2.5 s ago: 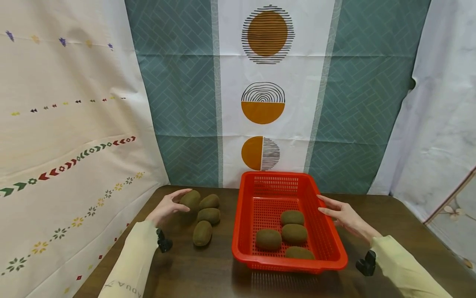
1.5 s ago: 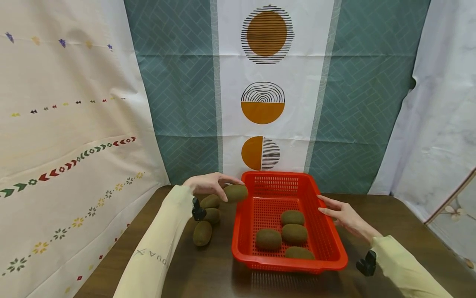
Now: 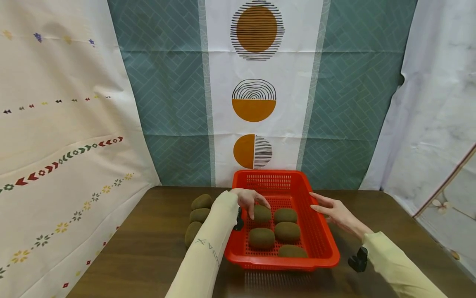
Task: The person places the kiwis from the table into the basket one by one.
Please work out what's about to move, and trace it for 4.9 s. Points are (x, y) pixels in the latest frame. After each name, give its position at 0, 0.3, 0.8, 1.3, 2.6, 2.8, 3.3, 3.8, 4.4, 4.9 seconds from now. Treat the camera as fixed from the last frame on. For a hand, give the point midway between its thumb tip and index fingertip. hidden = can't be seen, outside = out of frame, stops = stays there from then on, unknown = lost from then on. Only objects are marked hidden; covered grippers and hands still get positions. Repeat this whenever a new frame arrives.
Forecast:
left hand: (260, 214) (262, 219) (263, 222) (264, 217) (220, 182) (208, 183) (192, 192) (190, 201) (195, 202) (196, 202)

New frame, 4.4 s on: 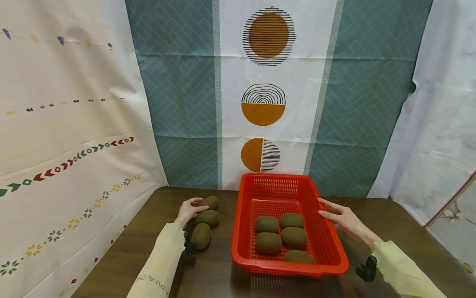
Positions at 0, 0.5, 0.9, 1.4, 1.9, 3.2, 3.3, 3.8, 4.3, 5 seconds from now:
brown kiwi: (209, 204) (209, 203) (207, 200) (211, 186) (232, 172) (286, 189) (286, 190) (289, 200) (291, 204) (296, 214)
left hand: (202, 203) (203, 203) (202, 198) (208, 186) (227, 172) (282, 188) (283, 190) (287, 198) (289, 203) (292, 212)

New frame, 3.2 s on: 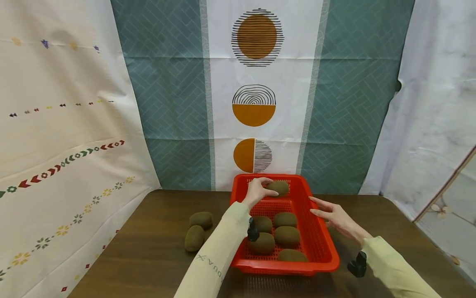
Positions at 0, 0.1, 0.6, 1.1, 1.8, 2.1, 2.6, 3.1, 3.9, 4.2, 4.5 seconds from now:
brown kiwi: (277, 189) (278, 190) (282, 199) (283, 204) (288, 213) stops
left hand: (274, 188) (275, 190) (279, 197) (282, 202) (284, 211) (283, 211) (282, 201) (278, 187) (231, 177) (212, 185) (198, 196)

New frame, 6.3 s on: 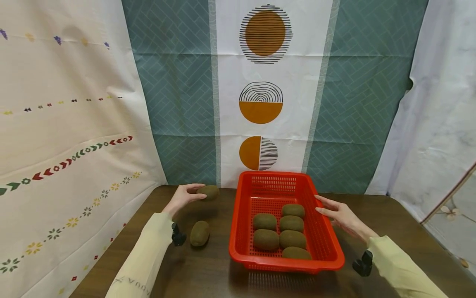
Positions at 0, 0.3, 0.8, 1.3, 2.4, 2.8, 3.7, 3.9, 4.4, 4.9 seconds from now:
brown kiwi: (207, 193) (220, 182) (248, 175) (270, 179) (279, 196) (279, 199) stops
left hand: (202, 191) (216, 181) (244, 172) (267, 175) (277, 193) (277, 196) (276, 186) (277, 181) (273, 178) (251, 178)

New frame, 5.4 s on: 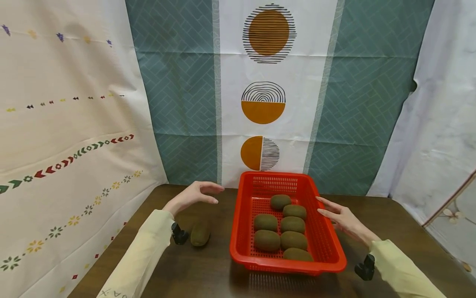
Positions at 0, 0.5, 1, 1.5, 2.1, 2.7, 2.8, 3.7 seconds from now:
brown kiwi: (200, 233) (200, 233) (200, 233) (216, 195) (253, 184) (269, 191) (270, 193) (264, 206)
left hand: (218, 196) (201, 221) (200, 230) (215, 194) (254, 182) (270, 190) (270, 192) (266, 204)

